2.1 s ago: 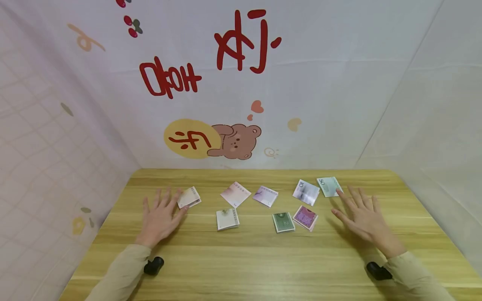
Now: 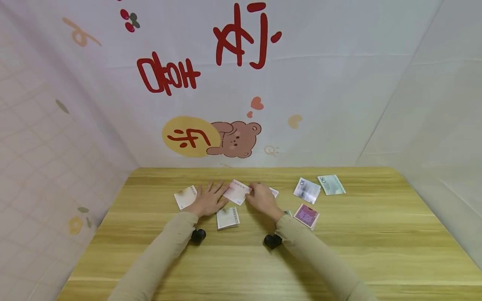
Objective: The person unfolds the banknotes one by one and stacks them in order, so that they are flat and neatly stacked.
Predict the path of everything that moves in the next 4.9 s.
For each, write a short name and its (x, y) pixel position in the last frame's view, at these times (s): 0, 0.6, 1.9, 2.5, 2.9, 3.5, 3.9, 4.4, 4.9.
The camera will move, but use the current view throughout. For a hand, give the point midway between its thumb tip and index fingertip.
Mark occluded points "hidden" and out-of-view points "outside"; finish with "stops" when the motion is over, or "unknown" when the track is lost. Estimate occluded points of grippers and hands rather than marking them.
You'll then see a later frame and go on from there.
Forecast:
pink 100 banknote: (236, 191) (235, 194) (246, 202) (261, 212) (266, 218) (260, 229) stops
left hand: (228, 193) (230, 195) (239, 197) (254, 213) (263, 221) (261, 223) (257, 223) (253, 220) (245, 217)
right hand: (248, 192) (246, 192) (257, 200) (270, 207) (269, 213) (261, 220) (258, 221) (268, 221) (277, 222)

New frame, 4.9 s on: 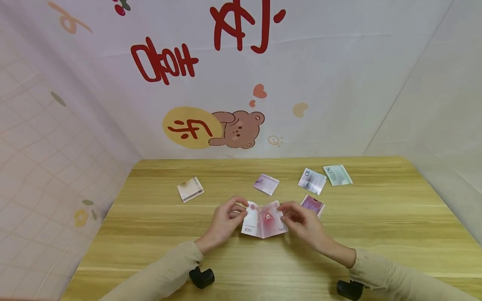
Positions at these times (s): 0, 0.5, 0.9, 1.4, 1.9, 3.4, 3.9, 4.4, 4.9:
pink 100 banknote: (264, 221) (265, 223) (264, 224) (256, 234) (247, 239) (245, 254) stops
left hand: (248, 210) (241, 215) (236, 217) (230, 231) (223, 238) (227, 238) (241, 230) (263, 220) (282, 212)
right hand: (281, 216) (289, 219) (288, 221) (281, 232) (272, 240) (275, 243) (290, 226) (312, 216) (336, 197)

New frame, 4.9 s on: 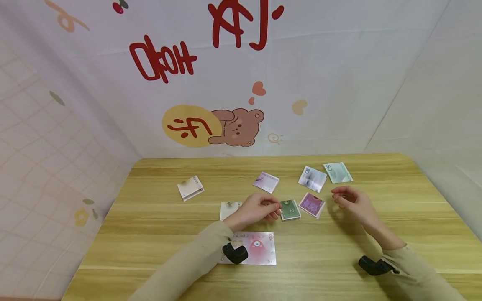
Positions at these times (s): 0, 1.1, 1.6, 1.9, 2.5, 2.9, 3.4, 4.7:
teal 50 banknote: (338, 172) (336, 173) (336, 175) (336, 176) (336, 178) (337, 181) (336, 186) (317, 209)
left hand: (282, 209) (315, 192) (331, 193) (336, 187) (340, 182) (341, 184) (334, 187) (311, 197)
right hand: (336, 195) (348, 174) (349, 178) (348, 178) (348, 181) (349, 184) (348, 184) (319, 193)

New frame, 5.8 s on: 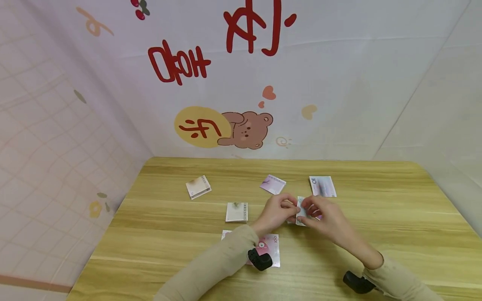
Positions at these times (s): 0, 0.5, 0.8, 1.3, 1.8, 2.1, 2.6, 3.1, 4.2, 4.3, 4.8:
teal 50 banknote: (302, 211) (300, 216) (299, 214) (296, 209) (291, 208) (285, 211) (273, 218) (261, 227) (250, 248) stops
left hand: (301, 209) (300, 212) (295, 209) (276, 200) (267, 203) (261, 206) (248, 212) (237, 222) (226, 245) stops
right hand: (302, 215) (302, 215) (306, 210) (316, 205) (316, 210) (311, 212) (299, 219) (287, 228) (274, 249) stops

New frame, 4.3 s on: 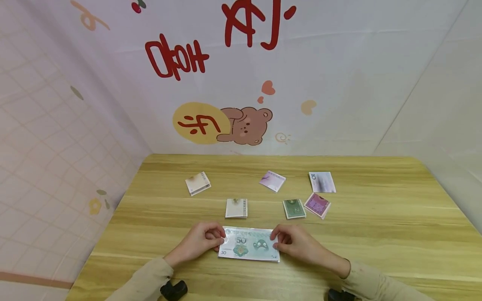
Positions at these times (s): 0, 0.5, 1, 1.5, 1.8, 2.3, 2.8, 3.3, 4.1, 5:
left hand: (225, 242) (226, 241) (226, 240) (227, 240) (227, 241) (229, 229) (206, 202) (187, 184) (191, 183) (196, 184)
right hand: (274, 246) (273, 244) (273, 243) (273, 243) (274, 244) (274, 237) (264, 230) (256, 232) (232, 235) (211, 188)

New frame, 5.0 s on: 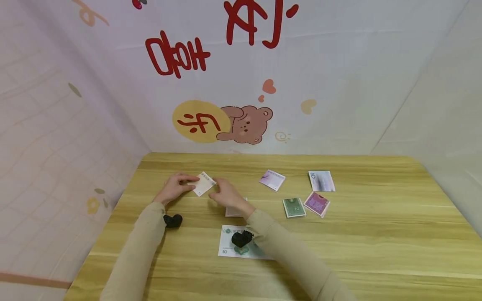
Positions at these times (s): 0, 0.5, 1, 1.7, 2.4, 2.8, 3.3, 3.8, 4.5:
tan 20 banknote: (203, 184) (204, 186) (201, 189) (205, 186) (215, 177) (223, 172) (236, 180) (244, 188) (253, 201)
left hand: (196, 183) (196, 185) (197, 187) (202, 193) (196, 169) (200, 169) (213, 177) (221, 184) (228, 199)
right hand: (211, 187) (209, 185) (205, 189) (209, 188) (233, 180) (243, 176) (258, 181) (267, 188) (276, 198)

